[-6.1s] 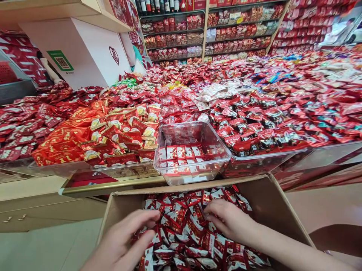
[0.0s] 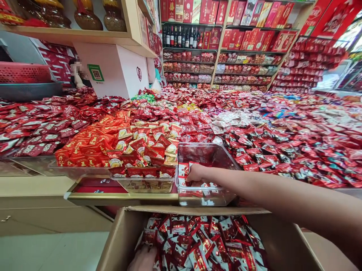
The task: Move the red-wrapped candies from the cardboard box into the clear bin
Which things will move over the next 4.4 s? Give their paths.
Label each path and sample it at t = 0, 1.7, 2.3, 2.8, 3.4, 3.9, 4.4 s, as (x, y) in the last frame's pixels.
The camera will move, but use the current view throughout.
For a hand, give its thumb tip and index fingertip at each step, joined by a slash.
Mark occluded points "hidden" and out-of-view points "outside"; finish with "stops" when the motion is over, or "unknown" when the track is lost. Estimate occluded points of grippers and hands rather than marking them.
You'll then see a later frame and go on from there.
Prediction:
red and white wrapped candy: hidden (205, 211) (208, 169) stops
red and white wrapped candy: (184, 171) (194, 169) stops
right hand: (187, 184)/(187, 183) (223, 208)/(224, 206) (201, 157)/(201, 154) unknown

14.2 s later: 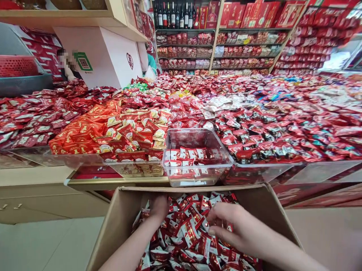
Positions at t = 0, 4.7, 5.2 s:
right hand: (215, 231)/(211, 229) (217, 210)/(212, 207) (202, 212)/(198, 200)

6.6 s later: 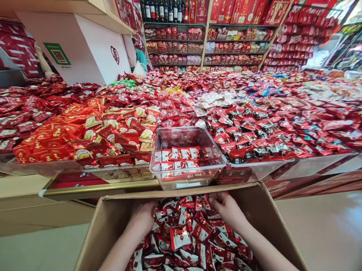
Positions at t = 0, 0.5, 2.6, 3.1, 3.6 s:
red and white wrapped candy: hidden hidden hidden (174, 231) (183, 224)
left hand: (155, 211)/(159, 209) (151, 217)/(150, 211) unknown
right hand: (209, 198)/(209, 200) (206, 206)/(205, 209) (163, 147)/(164, 149) (163, 150)/(166, 149) (188, 223)/(193, 232)

